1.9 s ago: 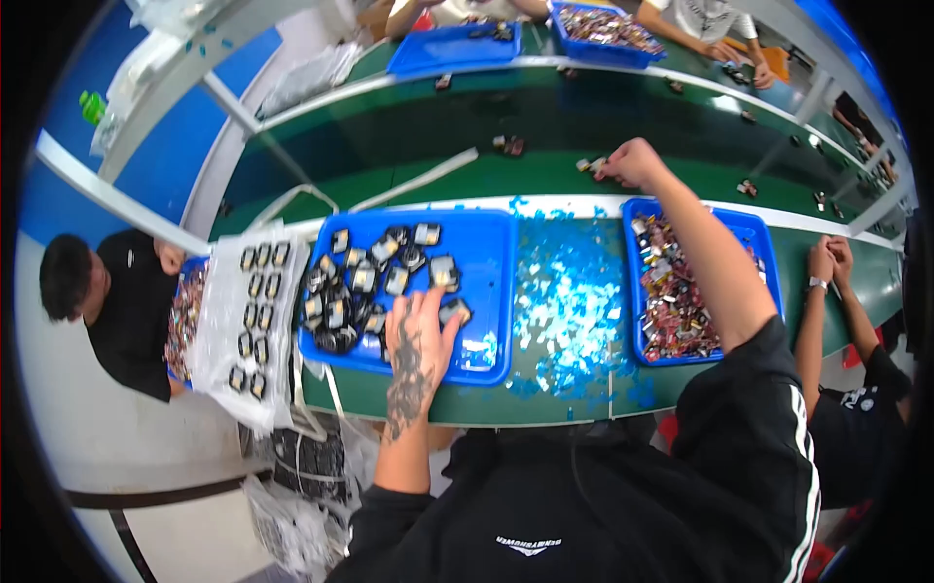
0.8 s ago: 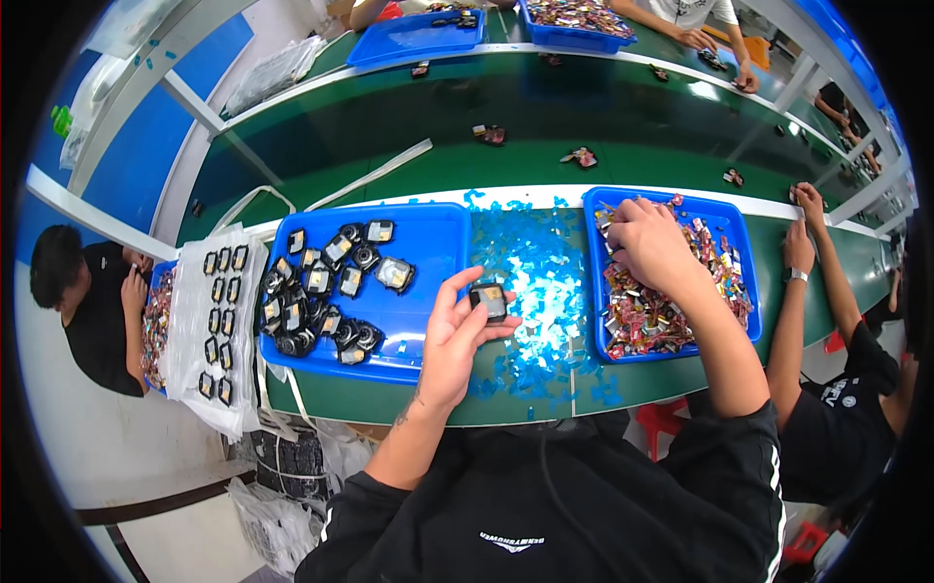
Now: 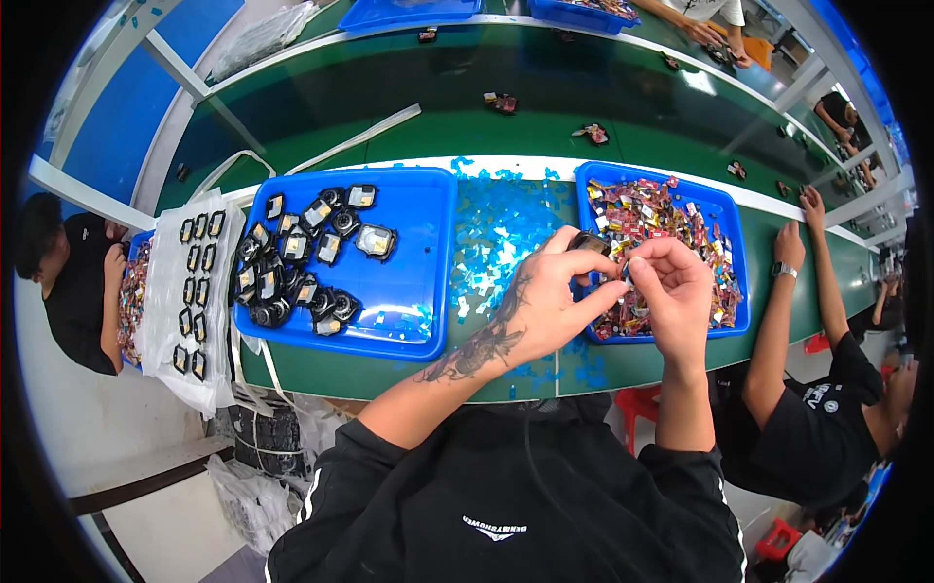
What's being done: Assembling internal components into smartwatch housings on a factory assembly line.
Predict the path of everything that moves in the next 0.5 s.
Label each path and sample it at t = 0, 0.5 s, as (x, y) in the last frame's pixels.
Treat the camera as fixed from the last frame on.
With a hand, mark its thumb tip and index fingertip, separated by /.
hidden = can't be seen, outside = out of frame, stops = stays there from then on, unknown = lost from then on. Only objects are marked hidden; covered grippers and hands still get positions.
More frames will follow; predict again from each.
black smartwatch housing: (590, 246) (554, 249)
red circuit board with battery: (625, 274) (583, 285)
left hand: (613, 295)/(609, 270) (582, 284)/(578, 281)
right hand: (633, 263)/(633, 255) (593, 265)/(595, 263)

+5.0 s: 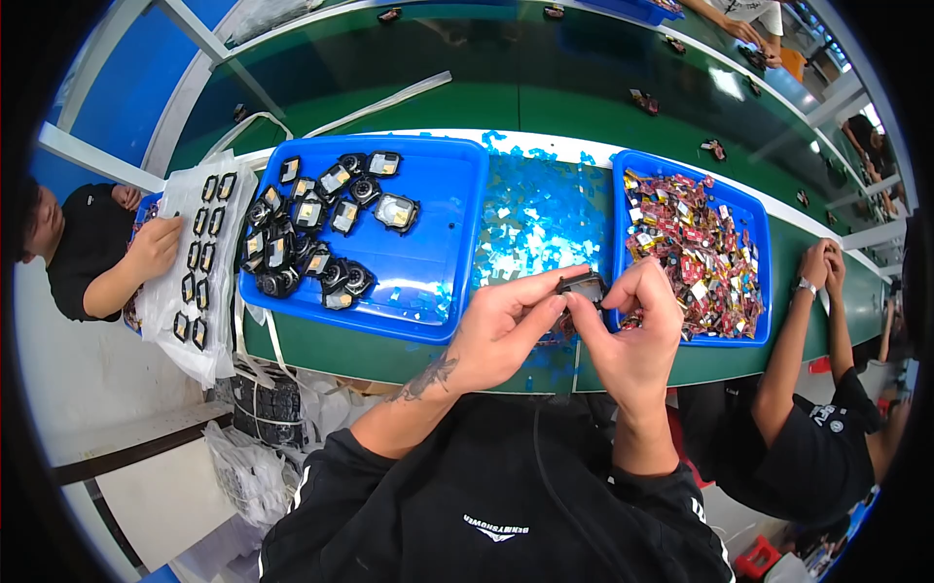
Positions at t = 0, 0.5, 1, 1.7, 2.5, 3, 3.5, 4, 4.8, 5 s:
black smartwatch housing: (582, 289) (537, 277) (563, 265) (560, 270) (568, 281) (534, 260) (528, 260) (530, 265) (532, 266) (539, 270)
red circuit board with battery: (562, 326) (569, 304) (576, 282) (580, 277) (587, 300) (559, 282) (551, 282) (552, 288) (556, 289) (566, 286)
red circuit board with battery: hidden hidden (619, 311) (602, 304) (615, 322) (581, 336) (594, 344) (600, 343) (689, 279) hidden
left hand: (558, 307)/(577, 272) (526, 299)/(547, 273) (556, 285)/(575, 286) (570, 300)/(574, 273) (568, 301)/(579, 287) (538, 280)/(548, 271) (532, 279)/(543, 274) (534, 285)/(548, 277) (537, 289)/(549, 280) (547, 296)/(555, 276)
right hand: (578, 303)/(612, 304) (560, 311)/(569, 304) (591, 300)/(611, 260) (578, 310)/(592, 281) (584, 327)/(585, 318) (585, 343)/(586, 329) (599, 339)/(592, 322) (601, 338)/(600, 321) (689, 288)/(692, 270) (684, 277)/(688, 262)

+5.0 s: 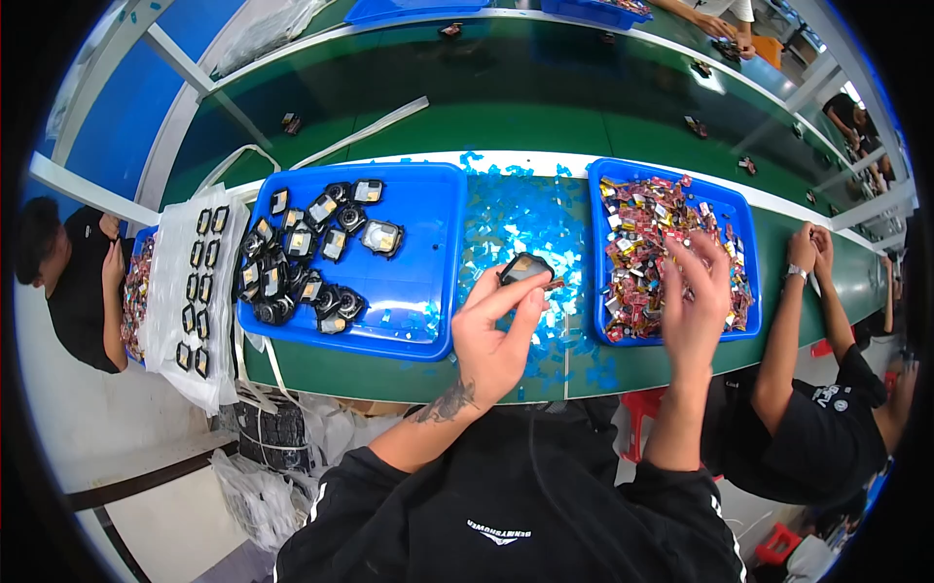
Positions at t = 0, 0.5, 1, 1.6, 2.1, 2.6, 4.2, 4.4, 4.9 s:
black smartwatch housing: (527, 271) (578, 313) (540, 314) (531, 315) (529, 318) (519, 303) (559, 121) stops
black smartwatch housing: (381, 238) (381, 238) (381, 238) (381, 238) (381, 238) (381, 238) (456, 282) (532, 281) (531, 303)
red circuit board with battery: (555, 284) (601, 311) (564, 341) (554, 340) (550, 325) (532, 307) (566, 130) stops
red circuit board with battery: hidden hidden hidden hidden hidden hidden (666, 192) (643, 275) (573, 292)
left hand: (536, 295)/(544, 276) (556, 329)/(567, 310) (548, 347)/(552, 328) (548, 342)/(549, 335) (555, 333)/(556, 277) (547, 319)/(549, 273) (461, 281)/(460, 259) (561, 288)/(568, 259) (567, 303)/(560, 296)
right hand: (672, 266)/(674, 251) (575, 320)/(562, 316) (567, 358)/(572, 342) (577, 345)/(579, 335) (572, 323)/(592, 291) (557, 311)/(573, 270) (662, 207)/(666, 209) (633, 279)/(641, 278) (577, 285)/(583, 274)

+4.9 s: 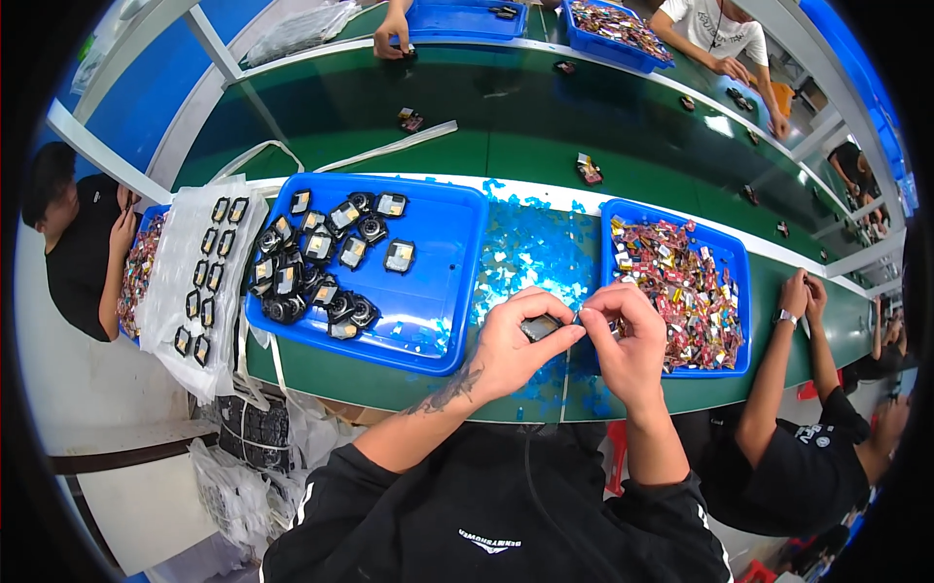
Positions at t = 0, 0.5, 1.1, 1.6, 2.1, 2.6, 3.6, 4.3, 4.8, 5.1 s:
black smartwatch housing: (540, 328) (522, 320) (526, 333) (507, 323) (518, 314) (563, 315) (569, 331) (555, 321) (553, 334) (548, 339)
red circuit board with battery: (581, 321) (553, 343) (554, 347) (538, 340) (563, 318) (557, 345) (552, 364) (566, 350) (568, 337) (568, 340)
left hand: (574, 331)/(568, 323) (564, 326)/(560, 320) (561, 334)/(558, 330) (546, 320)/(543, 326) (530, 308)/(542, 294) (556, 327)/(565, 295) (552, 343)/(570, 309) (546, 345)/(564, 329) (555, 351)/(562, 325) (550, 352)/(555, 321)
right hand: (585, 314)/(591, 305) (597, 300)/(600, 273) (571, 323)/(576, 315) (586, 303)/(585, 286) (602, 321)/(607, 314) (570, 329)/(574, 321) (566, 342)/(588, 343) (579, 358)/(585, 348) (570, 349)/(584, 336) (568, 351)/(575, 336)

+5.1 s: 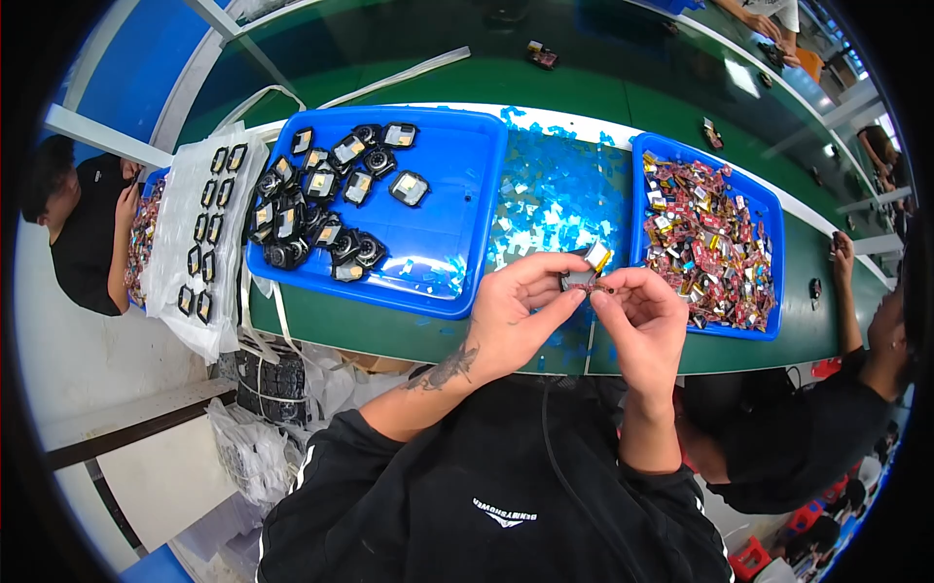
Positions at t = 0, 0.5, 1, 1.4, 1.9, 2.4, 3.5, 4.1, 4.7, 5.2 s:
black smartwatch housing: (578, 280) (577, 270) (503, 249) (556, 50) (590, 73) stops
black smartwatch housing: (409, 188) (409, 188) (409, 188) (409, 188) (436, 210) (502, 242) (568, 260) (547, 255) (529, 233) (532, 238)
red circuit board with battery: (601, 283) (598, 282) (520, 255) (554, 64) (598, 81) stops
red circuit board with battery: hidden hidden hidden hidden hidden (677, 200) (607, 302) (581, 268) (608, 273) (595, 303)
left hand: (576, 297)/(582, 261) (571, 289)/(557, 254) (555, 273)/(541, 234) (416, 205)/(422, 171) (430, 212)/(431, 189) (498, 231)/(502, 202) (586, 301)/(592, 286) (563, 273)/(569, 245) (558, 258)/(556, 248) (558, 264)/(564, 236)
right hand: (595, 296)/(603, 280) (587, 289)/(611, 260) (567, 267)/(583, 229) (574, 96)/(586, 78) (668, 110)/(669, 107) (693, 214)/(686, 203) (618, 286)/(612, 294) (589, 266)/(586, 254) (619, 269)/(617, 253) (610, 296)/(605, 283)

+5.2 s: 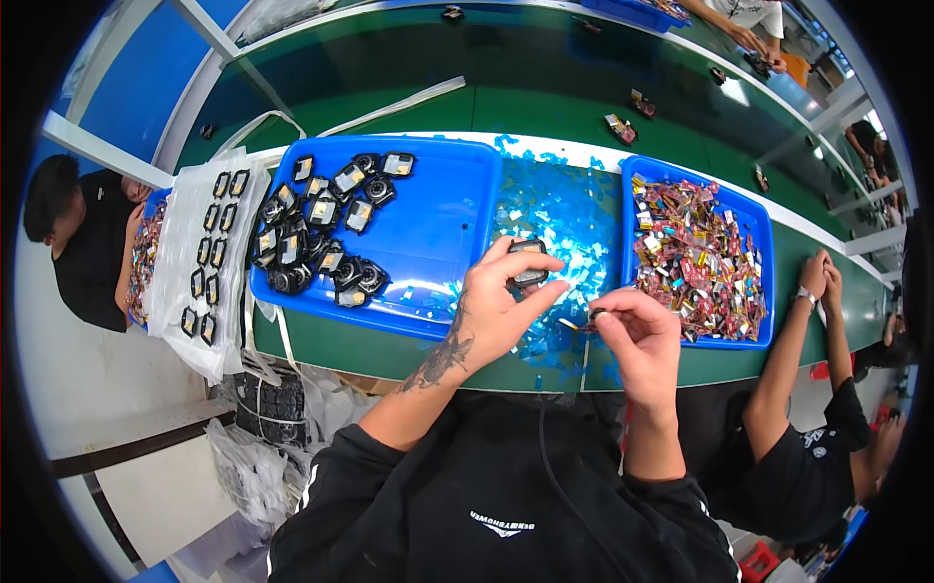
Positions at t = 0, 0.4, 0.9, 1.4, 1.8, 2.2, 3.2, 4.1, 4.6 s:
black smartwatch housing: (527, 264) (549, 265) (567, 275) (566, 277) (566, 284) (575, 294) (551, 299) (564, 295) (563, 297)
red circuit board with battery: (588, 324) (581, 321) (569, 301) (563, 304) (560, 315) (562, 328) (573, 331) (565, 311) (573, 309)
left hand: (552, 288)/(557, 261) (548, 289)/(554, 231) (554, 300)/(563, 254) (553, 301)/(563, 257) (549, 306)/(564, 263) (551, 307)/(565, 268) (551, 328)/(559, 311) (568, 327)/(562, 261) (560, 321)/(556, 263)
right hand: (602, 316)/(597, 304) (593, 320)/(588, 307) (571, 294)/(578, 287) (569, 293)/(573, 286) (566, 299)/(577, 301) (570, 300)/(600, 286) (587, 317)/(587, 313) (580, 309)/(600, 308) (575, 317)/(597, 291)

